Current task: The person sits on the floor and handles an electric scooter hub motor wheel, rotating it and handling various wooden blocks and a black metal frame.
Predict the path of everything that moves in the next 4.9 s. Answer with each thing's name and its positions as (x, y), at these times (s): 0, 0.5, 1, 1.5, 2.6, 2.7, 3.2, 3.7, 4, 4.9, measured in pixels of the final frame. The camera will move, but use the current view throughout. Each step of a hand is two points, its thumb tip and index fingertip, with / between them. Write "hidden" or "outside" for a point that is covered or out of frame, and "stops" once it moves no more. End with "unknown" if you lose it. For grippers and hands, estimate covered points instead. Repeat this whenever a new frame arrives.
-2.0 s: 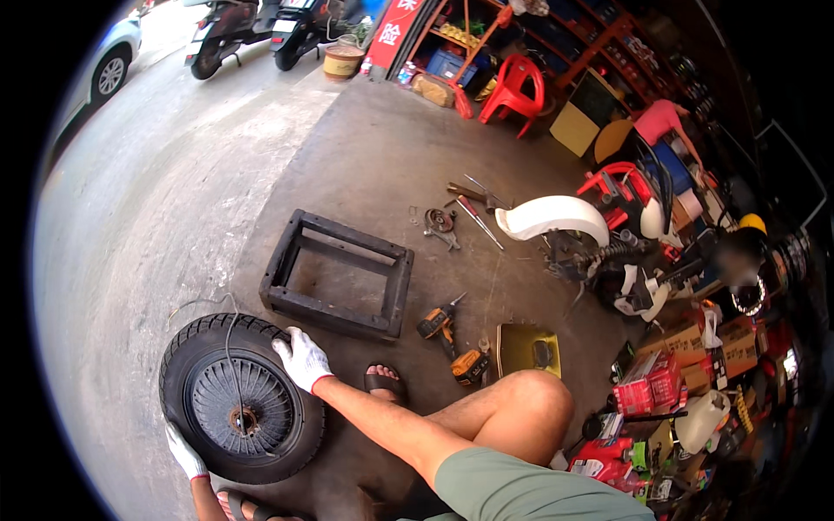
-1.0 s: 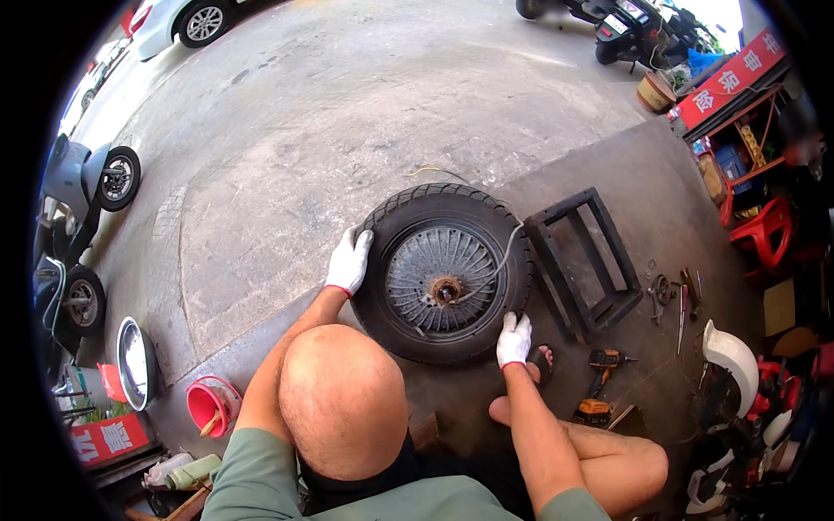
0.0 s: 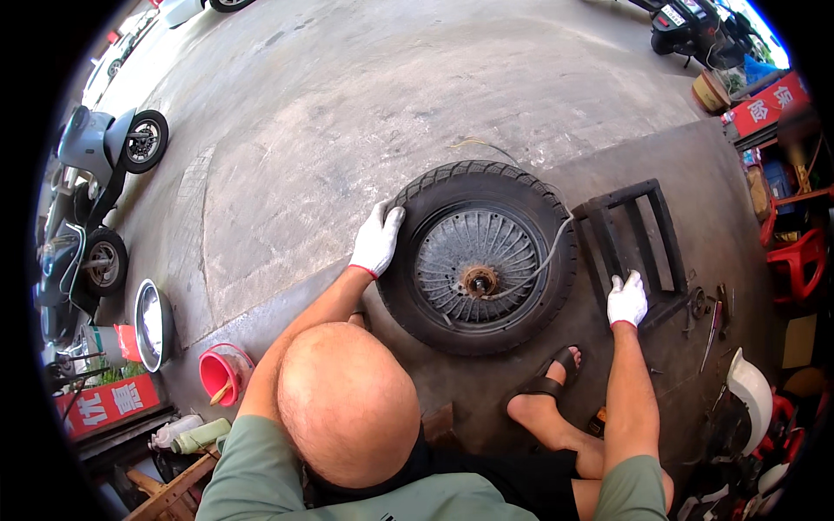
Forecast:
scooter hub motor wheel with black tire and cable: (477, 260) (475, 258) (467, 259) (475, 260) (477, 242) (475, 242) (495, 230) (540, 240) (523, 233) (486, 250)
left hand: (398, 210)/(386, 202) (401, 208)/(388, 202) (400, 211)/(389, 204) (401, 207)/(388, 202) (406, 182)/(389, 197) (406, 181)/(390, 195) (428, 168)/(413, 163) (452, 168)/(424, 158) (429, 175)/(413, 170) (415, 210)/(399, 202)
right hand: (617, 276)/(633, 271) (593, 261)/(584, 256) (399, 209)/(396, 188) (576, 246)/(581, 236) (582, 241)/(571, 251) (579, 233)/(572, 248) (584, 233)/(568, 244) (602, 245)/(584, 257) (632, 234)/(617, 239) (593, 269)/(590, 275)

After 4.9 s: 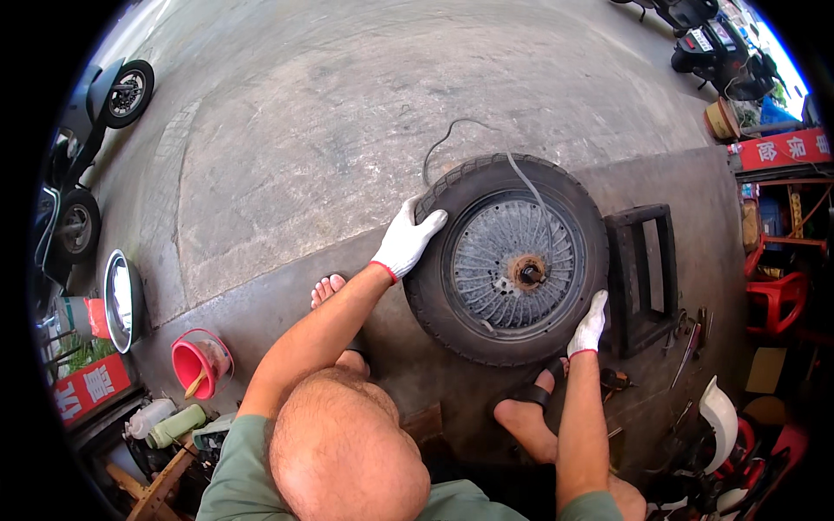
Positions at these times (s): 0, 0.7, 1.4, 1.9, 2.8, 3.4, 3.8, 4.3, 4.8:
scooter hub motor wheel with black tire and cable: (507, 260) (509, 260) (506, 259) (517, 257) (505, 254) (546, 233) (530, 253) (492, 253) (497, 256)
left hand: (446, 213)/(423, 198) (437, 217)/(417, 202) (431, 213)/(411, 200) (445, 199)/(422, 191) (443, 192)/(422, 191) (466, 166)/(438, 156) (450, 186)/(427, 177) (428, 196)/(406, 192) (439, 193)/(418, 188)
right hand: (605, 292)/(596, 294) (608, 288)/(599, 288) (609, 284)/(600, 283) (639, 275)/(622, 270) (611, 275)/(597, 275) (676, 264)/(663, 257) (657, 275)/(646, 270) unknown

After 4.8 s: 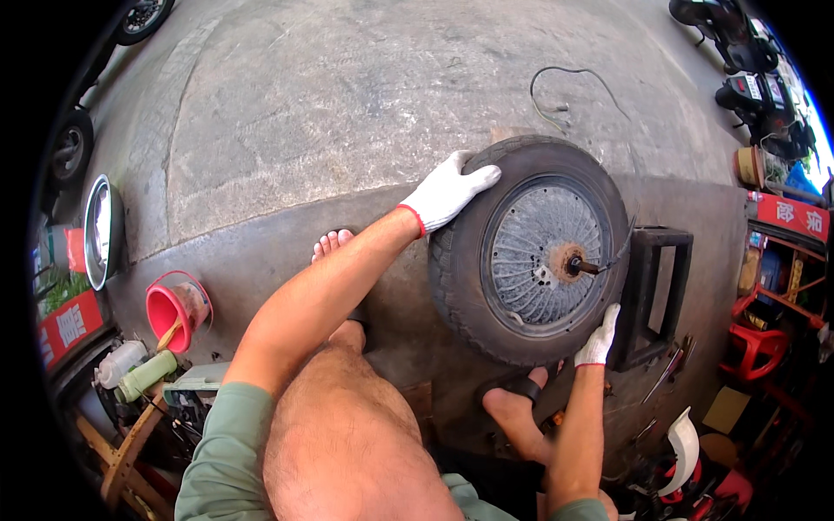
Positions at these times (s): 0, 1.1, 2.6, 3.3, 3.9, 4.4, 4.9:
scooter hub motor wheel with black tire and cable: (530, 250) (538, 239) (619, 241) (532, 230) (533, 225) (554, 245) (562, 253)
left hand: (495, 173)/(465, 157) (485, 181)/(457, 146) (576, 155)/(522, 115) (455, 167)/(428, 148) (420, 171)/(418, 147) (424, 101)/(416, 79) (548, 166)/(532, 120)
right hand: (619, 303)/(601, 296) (628, 292)/(611, 286) (715, 311)/(697, 294) (621, 283)/(606, 281) (614, 266)/(605, 267) (600, 274)/(598, 271) (593, 289)/(594, 276)

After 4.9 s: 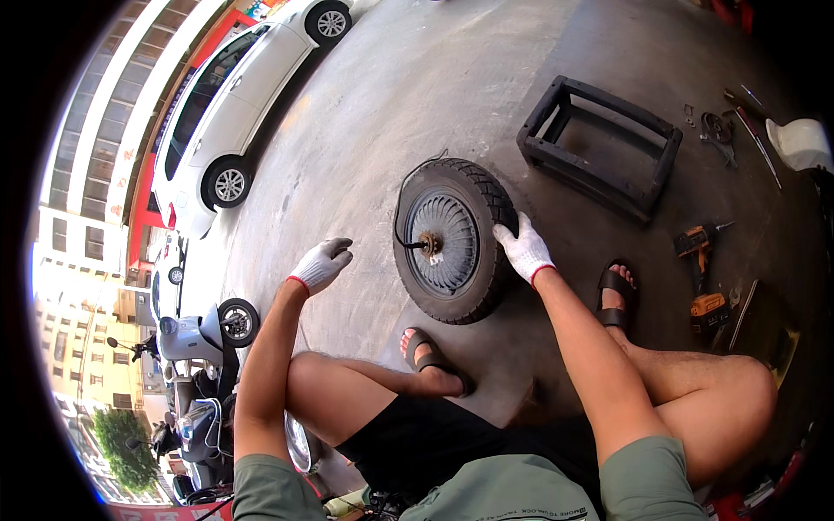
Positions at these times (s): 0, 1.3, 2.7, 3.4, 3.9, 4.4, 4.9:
left hand: (347, 253)/(347, 243) (353, 258)/(355, 250) (356, 267)/(360, 260) (361, 264)/(364, 257) (361, 264)/(364, 256) (360, 267)/(362, 259) (357, 269)/(359, 261)
right hand: (495, 227)/(523, 212) (514, 227)/(522, 223) (500, 208)/(528, 215) unknown

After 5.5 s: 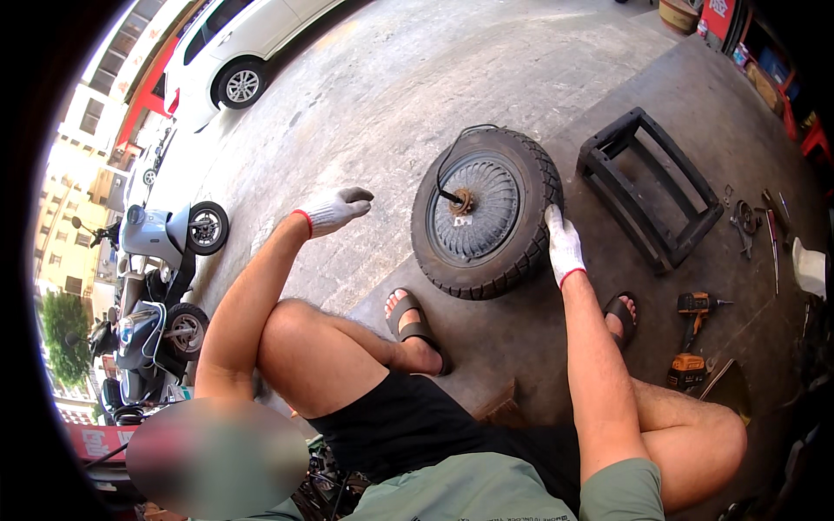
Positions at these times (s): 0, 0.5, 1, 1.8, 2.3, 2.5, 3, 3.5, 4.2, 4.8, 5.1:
scooter hub motor wheel with black tire and cable: (486, 212) (501, 213) (523, 218) (507, 213) (498, 212) (497, 213) (494, 210) (458, 181) (435, 173) (418, 186) (423, 193)
long flat wooden plank: hidden hidden hidden hidden hidden hidden hidden (518, 220) (498, 219) (521, 231) (543, 211)
left hand: (369, 207)/(370, 200) (367, 208)/(371, 200) (365, 205)/(369, 200) (379, 205)/(382, 198) (384, 204)/(387, 195) (382, 205)/(382, 198) (388, 190)/(391, 174) (441, 167)/(425, 121) (429, 151)/(413, 117) (421, 143)/(428, 116) (435, 155)/(442, 121)
right hand: (552, 207)/(552, 218) (546, 205)/(554, 219) (542, 203)/(554, 221) (544, 206)/(547, 220) (552, 206)/(554, 217) (552, 206)/(555, 215) (517, 201)/(559, 190) (411, 204)/(458, 152) (515, 280)/(537, 245) (539, 298)/(564, 262) (558, 237)/(549, 244)

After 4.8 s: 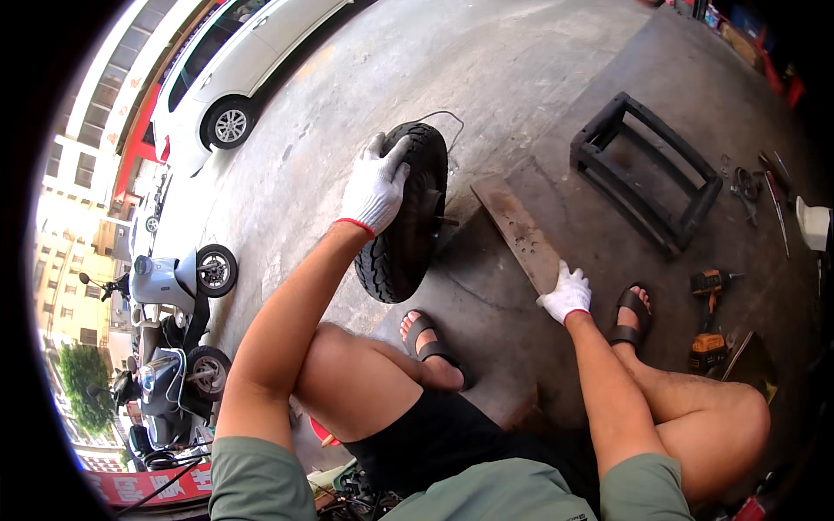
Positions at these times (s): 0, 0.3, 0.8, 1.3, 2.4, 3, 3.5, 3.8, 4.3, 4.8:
scooter hub motor wheel with black tire and cable: (403, 214) (409, 219) (462, 227) (472, 239) (571, 183) (565, 239) hidden hidden hidden hidden
long flat wooden plank: (519, 237) (536, 215) (645, 147) (717, 161) (666, 155) outside outside hidden hidden hidden
left hand: (404, 167)/(407, 139) (420, 177)/(422, 142) (484, 198)/(496, 156) (543, 254)/(554, 219) (500, 247)/(507, 238) (408, 202)/(408, 217) (718, 212)/(691, 226) (770, 241)/(745, 227) unknown
right hand: (546, 302)/(566, 262) (554, 239)/(547, 247) (725, 209)/(715, 192) (814, 257)/(765, 225) (666, 233)/(651, 229) outside outside unknown

